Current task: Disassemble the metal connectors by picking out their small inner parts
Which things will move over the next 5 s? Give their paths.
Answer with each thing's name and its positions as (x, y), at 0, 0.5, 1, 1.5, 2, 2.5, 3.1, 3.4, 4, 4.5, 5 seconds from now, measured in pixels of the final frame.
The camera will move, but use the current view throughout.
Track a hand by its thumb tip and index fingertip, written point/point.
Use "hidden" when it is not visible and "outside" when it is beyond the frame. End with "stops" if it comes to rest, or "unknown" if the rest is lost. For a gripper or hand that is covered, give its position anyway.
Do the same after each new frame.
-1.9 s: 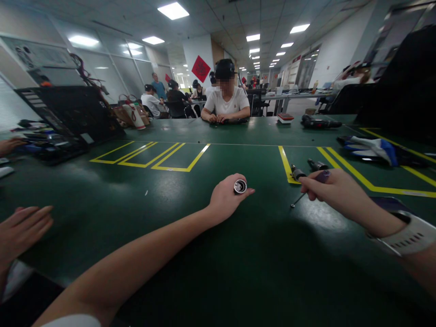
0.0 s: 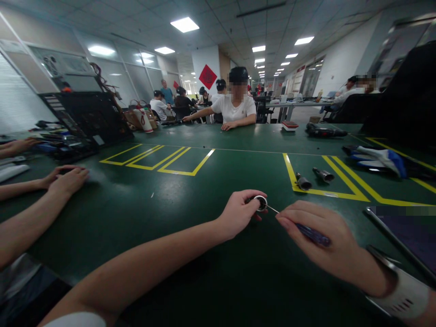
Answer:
purple-handled screwdriver: (298, 226) (297, 231) (296, 234) (298, 236) (315, 206) (315, 175) (290, 185) (274, 214) (292, 209) (299, 221) (292, 235)
cylindrical metal connector: (260, 203) (261, 205) (261, 205) (261, 206) (242, 184) (206, 170) stops
cylindrical metal connector: (303, 183) (303, 183) (303, 183) (303, 183) (303, 183) (299, 182) (286, 183) (265, 214) (272, 255) (255, 217) (250, 208)
left hand: (264, 200)/(270, 199) (264, 202)/(272, 199) (263, 204)/(272, 200) (264, 204)/(272, 199) (241, 183)/(247, 179) (207, 171)/(210, 165) (214, 166)/(213, 159) (262, 209)/(266, 201) (283, 274)/(278, 244) (259, 235)/(261, 220) (255, 229)/(256, 203)
right hand: (285, 225)/(276, 226) (285, 229)/(277, 230) (285, 232)/(278, 233) (285, 233)/(278, 232) (299, 205)/(291, 198) (292, 174)/(296, 170) (282, 189)/(281, 187) (266, 223)/(261, 220) (280, 207)/(272, 202) (284, 209)/(289, 228) (274, 234)/(285, 253)

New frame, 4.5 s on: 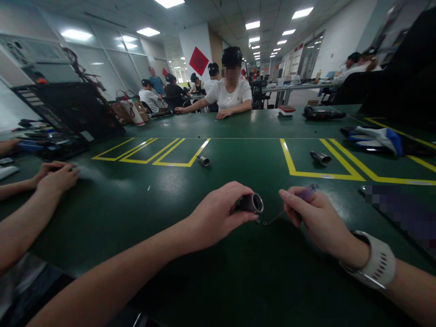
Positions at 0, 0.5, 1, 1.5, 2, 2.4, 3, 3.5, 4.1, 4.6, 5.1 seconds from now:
purple-handled screwdriver: (294, 203) (288, 217) (299, 198) (297, 240) (291, 261) (289, 269) (318, 230) (286, 205) (291, 236) (289, 247) (288, 253)
cylindrical metal connector: (251, 203) (245, 194) (246, 199) (250, 206) (249, 210) (249, 212) (241, 202) (240, 192) (241, 195) (248, 207) (247, 211)
left hand: (255, 220)/(256, 205) (251, 213)/(251, 189) (249, 210)/(253, 189) (255, 212)/(255, 196) (254, 213)/(254, 199) (254, 214)/(254, 201) (247, 205)/(246, 192) (245, 200)/(242, 184) (246, 201)/(249, 187) (251, 211)/(258, 195) (249, 210)/(258, 203)
right hand: (280, 192)/(285, 211) (270, 217)/(281, 235) (291, 183)/(297, 204) (274, 237)/(279, 251) (271, 250)/(271, 267) (269, 254)/(267, 270) (286, 223)/(290, 244) (275, 193)/(281, 210) (274, 235)/(274, 245) (272, 244)/(269, 253) (268, 248)/(268, 256)

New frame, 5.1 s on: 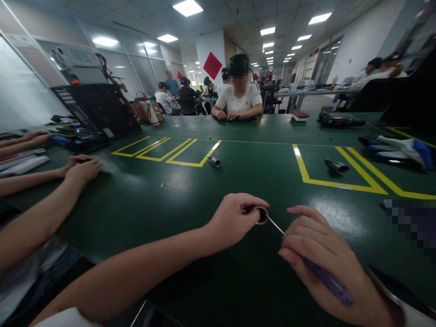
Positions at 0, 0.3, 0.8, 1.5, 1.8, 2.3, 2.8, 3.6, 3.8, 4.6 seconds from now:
purple-handled screwdriver: (305, 260) (320, 243) (292, 214) (323, 239) (313, 217) (300, 230) (305, 261) (301, 261) (299, 264) (298, 264)
cylindrical metal connector: (259, 214) (255, 207) (250, 190) (255, 199) (254, 199) (255, 199) (258, 205) (260, 215) stops
left hand: (262, 213)/(271, 207) (258, 207)/(266, 200) (253, 200)/(250, 184) (256, 202)/(262, 190) (255, 202)/(261, 191) (256, 202)/(262, 191) (259, 207)/(265, 195) (260, 212)/(271, 207) (258, 210)/(270, 205) (257, 209)/(270, 204)
right hand: (283, 253)/(283, 261) (297, 235)/(293, 246) (281, 203)/(281, 222) (301, 232)/(301, 246) (296, 207)/(299, 226) (282, 223)/(290, 242) (287, 254)/(283, 261) (281, 251)/(277, 259) stops

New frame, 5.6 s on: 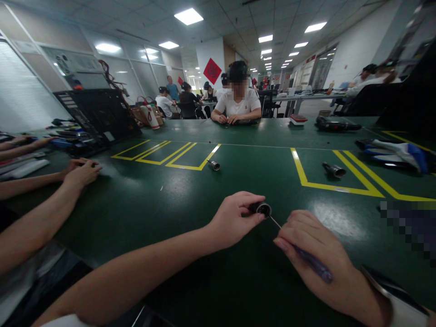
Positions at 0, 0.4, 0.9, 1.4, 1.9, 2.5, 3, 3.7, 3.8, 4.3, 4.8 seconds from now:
purple-handled screwdriver: (298, 249) (297, 249) (297, 256) (290, 260) (289, 264) (287, 261) (286, 255) (285, 223) (285, 219) (273, 196) (274, 194)
cylindrical metal connector: (262, 211) (260, 205) (258, 209) (257, 212) (255, 211) (255, 214) (258, 209) (250, 200) (249, 199) (250, 187) (250, 190)
left hand: (266, 218)/(268, 201) (266, 211)/(259, 198) (262, 210)/(260, 200) (260, 212)/(258, 204) (260, 211)/(256, 205) (259, 213)/(256, 207) (261, 219)/(264, 203) (257, 211)/(254, 195) (258, 210)/(253, 195) (258, 190)/(253, 189) (260, 194)/(255, 194)
right hand: (281, 242)/(279, 251) (283, 244)/(278, 248) (282, 248)/(275, 253) (274, 253)/(268, 257) (275, 256)/(269, 261) (273, 253)/(267, 258) (273, 248)/(270, 255) (274, 222)/(266, 225) (273, 216)/(267, 219) (264, 194)/(263, 198) (276, 190)/(274, 194)

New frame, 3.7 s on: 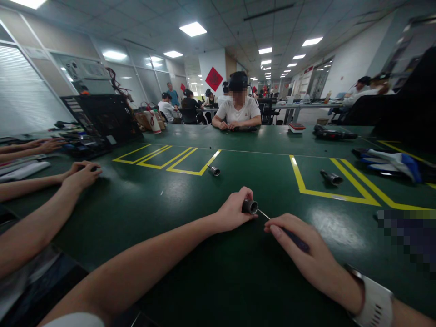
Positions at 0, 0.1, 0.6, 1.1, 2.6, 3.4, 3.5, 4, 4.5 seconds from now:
purple-handled screwdriver: (283, 231) (283, 226) (272, 204) stops
cylindrical metal connector: (250, 207) (249, 206) (249, 193) (249, 197) (247, 195) stops
left hand: (257, 218)/(253, 202) (257, 217)/(253, 202) (258, 197)/(253, 196) (259, 201)/(254, 201) (256, 198)/(251, 197) stops
right hand: (273, 230)/(265, 232) (272, 224)/(266, 226) (264, 201)/(262, 205) (275, 197)/(273, 201) (272, 199)/(267, 202) (271, 199)/(267, 200) stops

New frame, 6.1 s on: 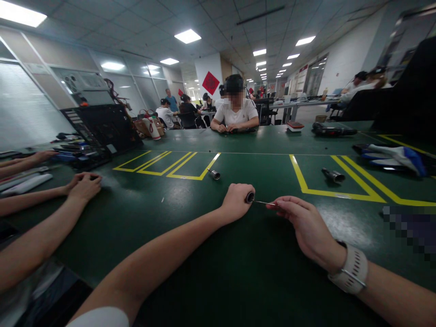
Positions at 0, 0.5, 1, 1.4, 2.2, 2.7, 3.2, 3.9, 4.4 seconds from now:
right hand: (276, 200)/(274, 202) (276, 203)/(273, 206) (282, 199)/(279, 202) (268, 208)/(262, 207) (275, 197)/(270, 199) (272, 201)/(267, 202) (272, 201)/(268, 201) (273, 199)/(269, 200) (276, 198)/(272, 200)

